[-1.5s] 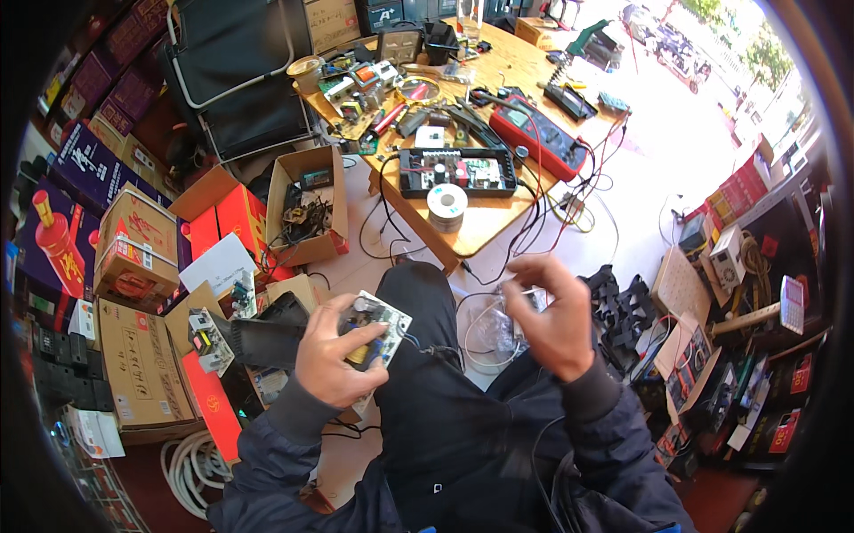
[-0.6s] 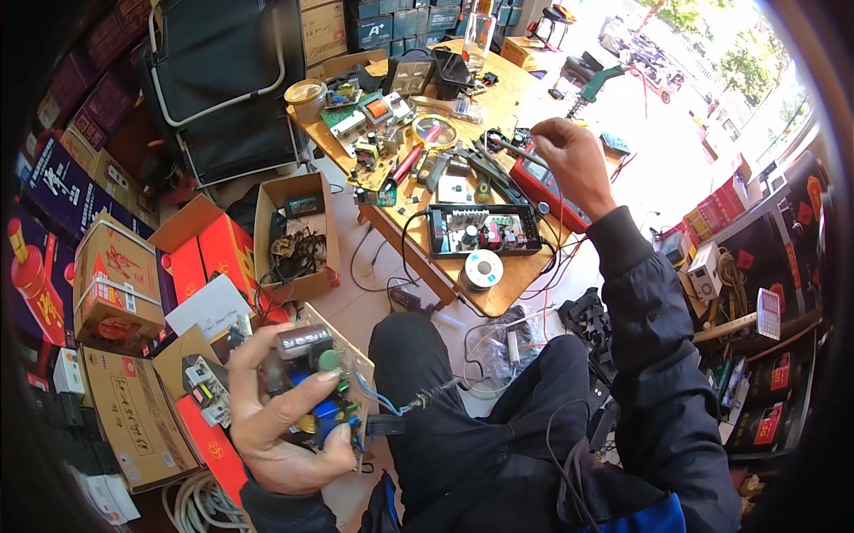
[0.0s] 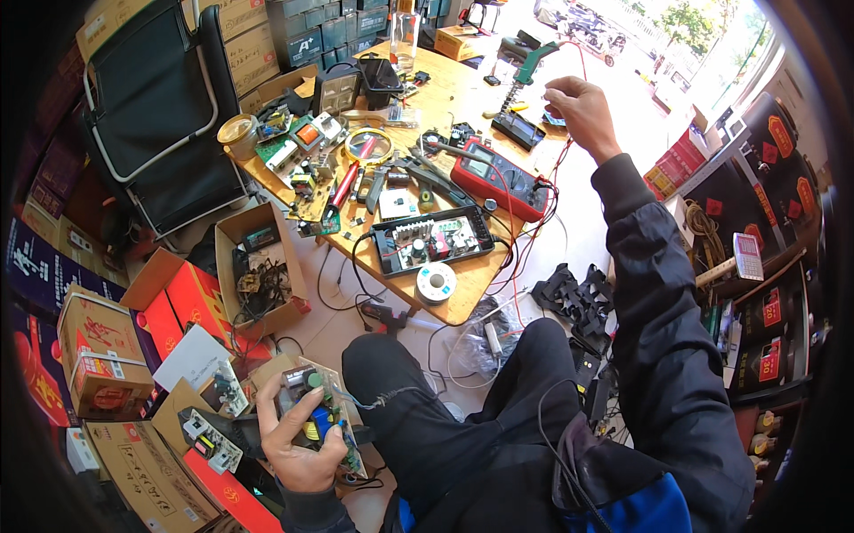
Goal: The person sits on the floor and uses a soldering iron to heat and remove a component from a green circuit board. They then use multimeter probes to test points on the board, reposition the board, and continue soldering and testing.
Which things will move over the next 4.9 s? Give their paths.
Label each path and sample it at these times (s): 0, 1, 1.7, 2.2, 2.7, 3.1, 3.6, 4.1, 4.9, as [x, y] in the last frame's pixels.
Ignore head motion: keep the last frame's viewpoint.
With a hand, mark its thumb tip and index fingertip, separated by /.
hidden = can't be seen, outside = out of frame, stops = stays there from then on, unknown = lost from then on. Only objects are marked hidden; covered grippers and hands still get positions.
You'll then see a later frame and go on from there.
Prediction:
green circuit board: [320, 416] [322, 422] [337, 425] [379, 426] [402, 436] [408, 430] stops
gray-handled hand tool: [454, 151] [454, 151] [436, 147] [621, 331] [476, 445] [471, 428] [463, 421] stops
left hand: [333, 435]/[318, 392] [332, 439]/[318, 395] [345, 435]/[334, 395] [389, 428]/[375, 396] [416, 434]/[394, 409] [421, 430]/[401, 406] unknown
right hand: [545, 89]/[542, 88] [497, 137]/[491, 133] [444, 141]/[445, 119] [600, 350]/[608, 285] [456, 450]/[443, 436] [453, 428]/[445, 419] [451, 424]/[440, 417] stops

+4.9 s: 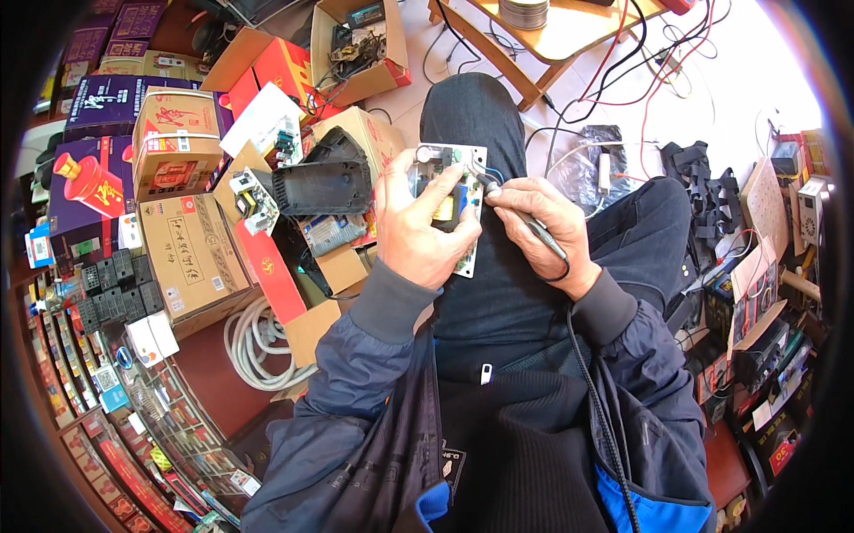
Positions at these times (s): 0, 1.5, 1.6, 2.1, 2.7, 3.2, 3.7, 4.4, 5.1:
green circuit board: [451, 204] [454, 204] [453, 204] [453, 204] [452, 204] [450, 205] [445, 205] [400, 215] [361, 201]
gray-handled hand tool: [526, 217] [523, 224] [522, 225] [524, 225] [523, 225] [523, 224] [559, 231] [612, 4] outside
left hand: [465, 212]/[457, 169] [466, 210]/[460, 170] [467, 210]/[460, 170] [465, 213]/[462, 167] [468, 211]/[464, 166] [461, 212]/[461, 165] [461, 214]/[457, 166] [392, 205]/[399, 171] [330, 199]/[349, 155]
right hand: [504, 213]/[494, 197] [502, 214]/[495, 199] [501, 214]/[494, 198] [501, 216]/[493, 199] [502, 216]/[494, 200] [502, 217]/[497, 198] [543, 226]/[538, 209] outside unknown

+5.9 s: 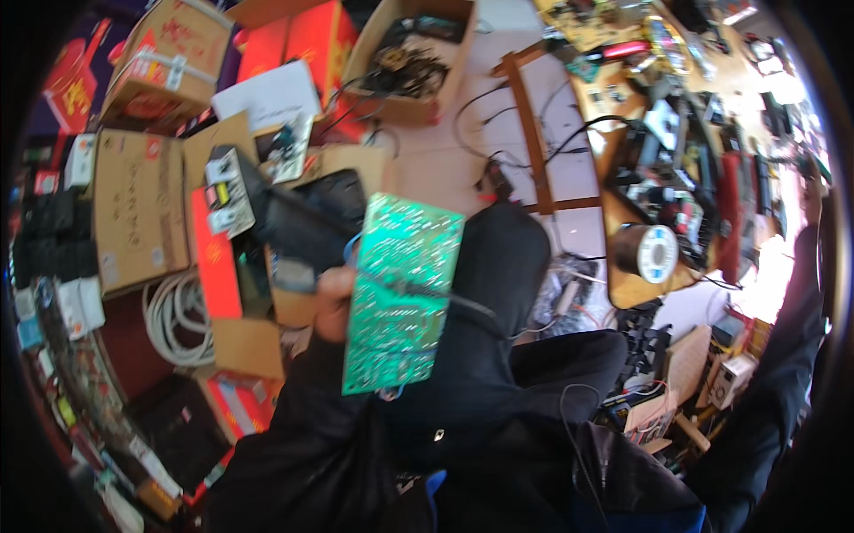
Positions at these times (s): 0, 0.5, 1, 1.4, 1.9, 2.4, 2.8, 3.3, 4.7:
green circuit board: [400, 293] [420, 290] [439, 329] [435, 373] [427, 347] [414, 338] stops
green soldering iron: [805, 168] [812, 226] [805, 323] [764, 436] [604, 486] [521, 491] [514, 489] [512, 487] [530, 487]
left hand: [331, 274]/[391, 235] [374, 263]/[424, 224] [435, 325]/[444, 264] [441, 377]/[450, 318] [401, 329]/[421, 273] [359, 318]/[421, 284] [366, 321]/[429, 285] [377, 320]/[424, 286] [369, 320]/[426, 284]
right hand: [802, 189]/[800, 179] [775, 326]/[777, 316] [758, 393]/[763, 382] [763, 435]/[773, 413] [652, 441]/[666, 405] [556, 427]/[585, 389] [545, 424]/[571, 385] [543, 424]/[568, 387] [560, 426]/[584, 387]

